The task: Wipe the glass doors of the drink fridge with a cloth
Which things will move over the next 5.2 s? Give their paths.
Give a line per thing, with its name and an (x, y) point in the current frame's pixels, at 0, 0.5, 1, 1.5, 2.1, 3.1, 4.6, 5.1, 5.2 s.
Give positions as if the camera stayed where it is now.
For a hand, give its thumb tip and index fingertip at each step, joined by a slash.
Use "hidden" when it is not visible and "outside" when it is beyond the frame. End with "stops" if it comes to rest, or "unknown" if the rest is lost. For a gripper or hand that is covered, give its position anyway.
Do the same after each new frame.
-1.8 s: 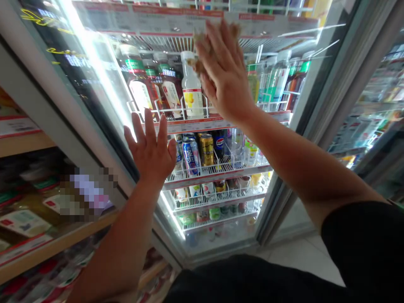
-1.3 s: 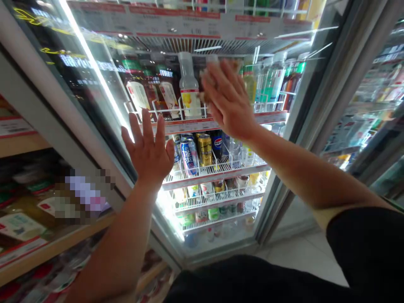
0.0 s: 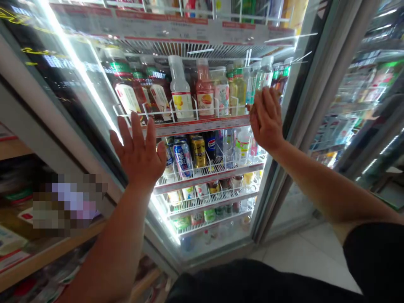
beige cleaning cloth: (260, 104) (264, 121) (229, 114) (209, 79) (190, 71) (227, 126) (286, 125) (271, 128) (248, 150)
right hand: (253, 117)/(252, 94) (258, 128)/(257, 106) (224, 131)/(211, 115) (204, 101)/(188, 79) (178, 93)/(167, 73) (220, 140)/(206, 128) (280, 131)/(289, 114) (259, 140)/(269, 121) (242, 157)/(244, 143)

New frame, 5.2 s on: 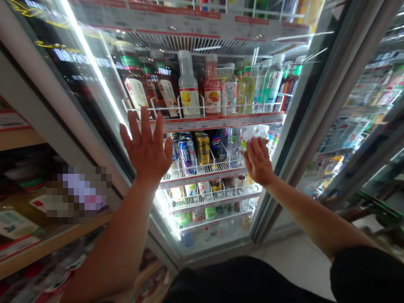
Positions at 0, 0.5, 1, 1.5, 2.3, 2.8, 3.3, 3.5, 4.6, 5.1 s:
beige cleaning cloth: (254, 150) (230, 160) (214, 162) (204, 158) (191, 180) (185, 175) (172, 129) (194, 102) (210, 177) (206, 180)
left hand: (172, 138)/(160, 115) (173, 137)/(160, 115) (172, 138)/(160, 115) (170, 138)/(160, 115) (167, 182)/(157, 167) (167, 182)/(158, 168) (167, 182)/(158, 168) (167, 182)/(158, 167) (170, 182)/(163, 167) (170, 182)/(162, 167)
right hand: (247, 157)/(250, 142) (226, 168)/(221, 158) (211, 174)/(201, 164) (202, 174)/(190, 164) (191, 190)/(178, 183) (184, 185)/(170, 179) (170, 144)/(153, 130) (184, 126)/(174, 105) (204, 183)/(200, 171) (201, 188)/(194, 176)

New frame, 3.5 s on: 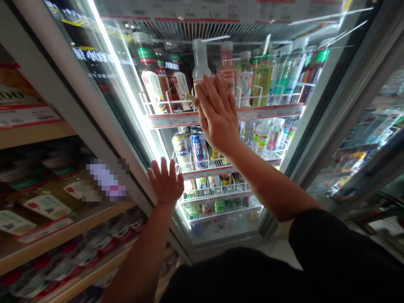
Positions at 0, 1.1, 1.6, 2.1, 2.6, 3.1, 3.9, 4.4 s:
beige cleaning cloth: (212, 93) (224, 170) (219, 173) (242, 161) (269, 156) (276, 151) (254, 174) (253, 177)
left hand: (182, 174)/(173, 160) (184, 174)/(177, 160) (184, 174)/(176, 159) (183, 173)/(170, 159) (182, 174)/(159, 161) (223, 178)/(222, 166) (225, 178)/(219, 165) (229, 175)/(217, 165)
right hand: (201, 117)/(191, 96) (216, 176)/(215, 164) (213, 181)/(208, 168) (233, 170)/(235, 158) (258, 166)/(263, 154) (265, 161)/(276, 148) (250, 182)/(243, 175) (248, 186)/(244, 178)

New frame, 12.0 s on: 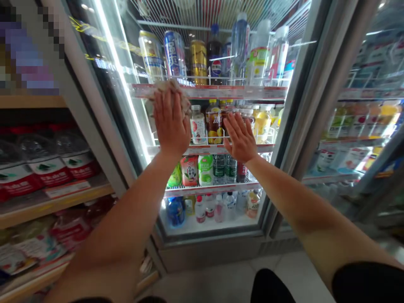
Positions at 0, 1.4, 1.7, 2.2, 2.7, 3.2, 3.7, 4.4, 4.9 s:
beige cleaning cloth: (169, 96) (167, 104) (190, 109) (168, 84) (175, 116) (186, 125) (202, 134) (176, 106) (170, 103)
left hand: (187, 121)/(180, 94) (185, 126)/(182, 104) (199, 131)/(199, 108) (184, 111)/(176, 85) (186, 135)/(183, 115) (190, 140)/(193, 122) (203, 151)/(207, 133) (182, 129)/(186, 108) (183, 126)/(181, 104)

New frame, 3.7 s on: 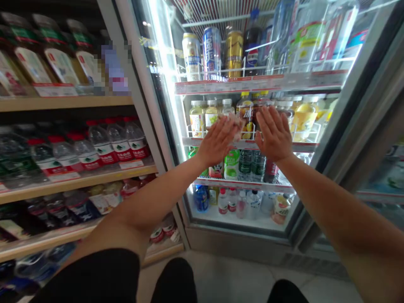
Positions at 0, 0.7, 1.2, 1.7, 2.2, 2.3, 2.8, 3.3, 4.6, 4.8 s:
beige cleaning cloth: (231, 126) (209, 99) (204, 96) (204, 98) (217, 135) (218, 144) (211, 103) (229, 103) (243, 108) (232, 109)
left hand: (230, 143)/(237, 126) (213, 120)/(218, 100) (214, 118)/(214, 97) (215, 118)/(213, 96) (217, 152)/(225, 138) (218, 157)/(226, 145) (222, 124)/(213, 98) (221, 134)/(217, 110) (215, 129)/(214, 105) (217, 120)/(216, 98)
right hand: (257, 133)/(255, 112) (258, 132)/(255, 111) (259, 132)/(255, 111) (259, 131)/(254, 110) (258, 131)/(255, 108) (257, 136)/(252, 116) (249, 138)/(239, 124) (228, 120)/(220, 110) (240, 129)/(232, 113) (238, 123)/(223, 108)

